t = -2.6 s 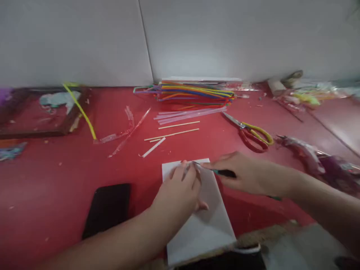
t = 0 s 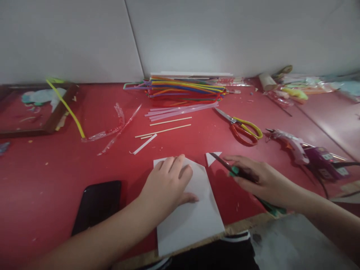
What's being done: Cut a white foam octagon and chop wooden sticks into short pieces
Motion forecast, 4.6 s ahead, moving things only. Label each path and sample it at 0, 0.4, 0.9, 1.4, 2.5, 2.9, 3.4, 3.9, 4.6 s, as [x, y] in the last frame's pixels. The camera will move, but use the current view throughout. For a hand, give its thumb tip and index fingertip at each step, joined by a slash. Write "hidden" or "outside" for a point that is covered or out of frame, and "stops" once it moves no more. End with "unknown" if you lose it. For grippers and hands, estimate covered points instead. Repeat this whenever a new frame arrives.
white foam sheet: [188, 207] [190, 208] [197, 207] [197, 206] [198, 207] [198, 204] [202, 189] [198, 182] [198, 182]
black and green utility knife: [247, 177] [228, 168] [224, 178] [220, 181] [200, 172] [200, 170] [217, 159] [213, 152] [217, 179]
white foam triangle: [212, 157] [205, 145] stops
left hand: [192, 198]/[187, 170] [192, 192]/[192, 167] [192, 187]/[185, 167] [189, 181]/[185, 165] [194, 180]/[186, 164] [187, 177]/[184, 162] [185, 181]/[182, 169] [194, 191]/[190, 176] [193, 192]/[187, 169]
right hand: [236, 178]/[220, 161] [218, 160]/[210, 150] [217, 176]/[197, 161] [213, 178]/[192, 169] [226, 203]/[212, 200] [225, 194]/[208, 185] [223, 166]/[200, 166] [215, 157]/[192, 156] [213, 177]/[190, 165]

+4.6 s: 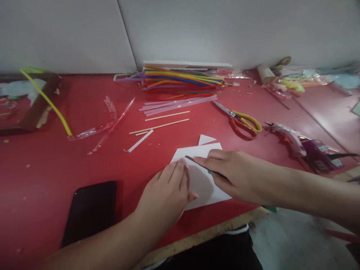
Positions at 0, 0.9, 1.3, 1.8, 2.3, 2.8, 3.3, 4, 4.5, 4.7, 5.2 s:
black and green utility knife: [218, 175] [210, 173] [190, 160] [190, 160] [210, 171] [209, 149] [206, 147] [205, 148] [205, 149] [203, 147] [202, 147]
left hand: [193, 190]/[187, 166] [192, 191]/[187, 165] [191, 193]/[187, 166] [192, 193]/[187, 166] [192, 194]/[186, 166] [193, 188]/[187, 168] [175, 154]/[179, 155] [169, 147]/[171, 167] [175, 149]/[172, 168] [176, 149]/[173, 168] [177, 153]/[174, 171]
right hand: [214, 173]/[190, 161] [213, 172]/[190, 162] [213, 173]/[191, 162] [216, 179]/[194, 163] [214, 172]/[192, 161] [198, 135]/[193, 131] [199, 131]/[192, 130] [197, 133]/[190, 131] [196, 133]/[189, 130] [195, 135]/[189, 129] [193, 136]/[187, 130]

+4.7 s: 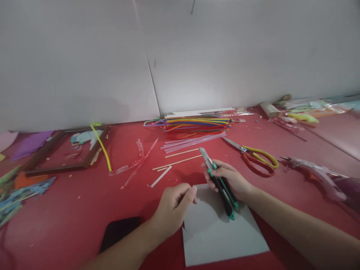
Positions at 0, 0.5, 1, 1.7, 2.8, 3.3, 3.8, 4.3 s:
black and green utility knife: [220, 185] [219, 185] [220, 188] [238, 207] [238, 220] [237, 219] [235, 218] [208, 198]
left hand: [196, 188]/[194, 207] [197, 191]/[194, 210] [199, 199]/[196, 216] [220, 243]/[209, 211] [218, 243]/[209, 206] stops
right hand: [212, 173]/[206, 167] [209, 174]/[204, 168] [211, 175]/[204, 167] [228, 204]/[207, 185] [233, 219]/[208, 202] [232, 216]/[206, 200] [230, 216]/[206, 200] [231, 219]/[209, 209]

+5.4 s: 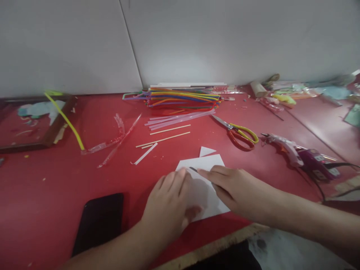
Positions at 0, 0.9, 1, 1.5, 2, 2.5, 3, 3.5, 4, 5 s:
white foam sheet: [202, 191] [203, 208] [202, 211] [182, 210] stops
black and green utility knife: [214, 184] [202, 142] [206, 139] [222, 168] [224, 163] [221, 163] stops
left hand: [197, 203]/[187, 174] [198, 199]/[184, 168] [200, 205]/[185, 171] [181, 177]/[185, 162] [194, 208]/[184, 169] [195, 203]/[184, 168] [197, 204]/[185, 168] stops
right hand: [216, 184]/[196, 172] [211, 153]/[200, 142] [212, 149]/[203, 137] [220, 169]/[202, 168] [220, 167]/[201, 170] [217, 167]/[200, 170] stops

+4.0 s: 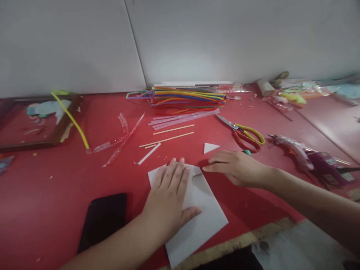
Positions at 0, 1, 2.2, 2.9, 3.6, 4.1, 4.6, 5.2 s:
white foam sheet: [187, 210] [187, 210] [187, 210] [198, 222] [199, 225] [199, 226] [198, 225] [203, 233]
black and green utility knife: [224, 163] [226, 163] [244, 157] [227, 180] [228, 186] [227, 186] [227, 186] [232, 193]
left hand: [200, 207]/[188, 169] [201, 207]/[190, 169] [195, 197]/[188, 168] [213, 209]/[197, 169] [211, 212]/[199, 170] [212, 212]/[197, 170] [211, 210]/[196, 169] [217, 226]/[205, 175]
right hand: [223, 168]/[205, 171] [222, 167]/[204, 171] [232, 157]/[217, 157] [202, 182]/[202, 175] [201, 183]/[196, 173] [201, 183]/[199, 172] [201, 180]/[199, 170] [208, 195]/[200, 183]

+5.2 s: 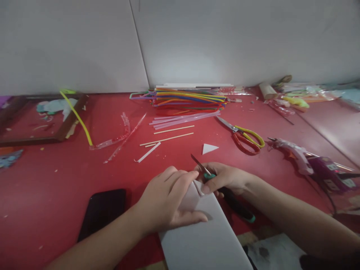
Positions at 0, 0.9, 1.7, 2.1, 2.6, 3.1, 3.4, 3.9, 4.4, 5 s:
white foam sheet: [196, 231] [194, 234] [194, 237] [194, 237] [193, 232] [187, 220] [186, 214] stops
black and green utility knife: [226, 193] [225, 194] [225, 192] [225, 192] [231, 168] [237, 156] [230, 157] [225, 159] [219, 156] [215, 166]
white foam triangle: [208, 149] [208, 149] [208, 149] [208, 149] [208, 149] [208, 149] [201, 149] [198, 147] [197, 147] [190, 160]
small white foam offcut: [199, 187] [200, 190] [201, 192] [201, 190] [212, 155] [213, 152] [209, 152] [206, 155] [200, 151] [194, 164]
left hand: [210, 224]/[200, 175] [208, 227]/[199, 181] [209, 233]/[199, 185] [209, 233]/[199, 187] [205, 218]/[194, 180] [192, 185]/[189, 169] [191, 183]/[189, 168] [185, 175]/[183, 161] [185, 174]/[183, 161] [185, 170]/[180, 155]
right hand: [202, 194]/[195, 183] [201, 200]/[200, 184] [203, 201]/[205, 186] [202, 196]/[207, 184] [209, 156]/[213, 151] [216, 151]/[222, 147] [212, 153]/[214, 152] [207, 156]/[213, 157] [200, 151]/[209, 152] [200, 167]/[205, 166]

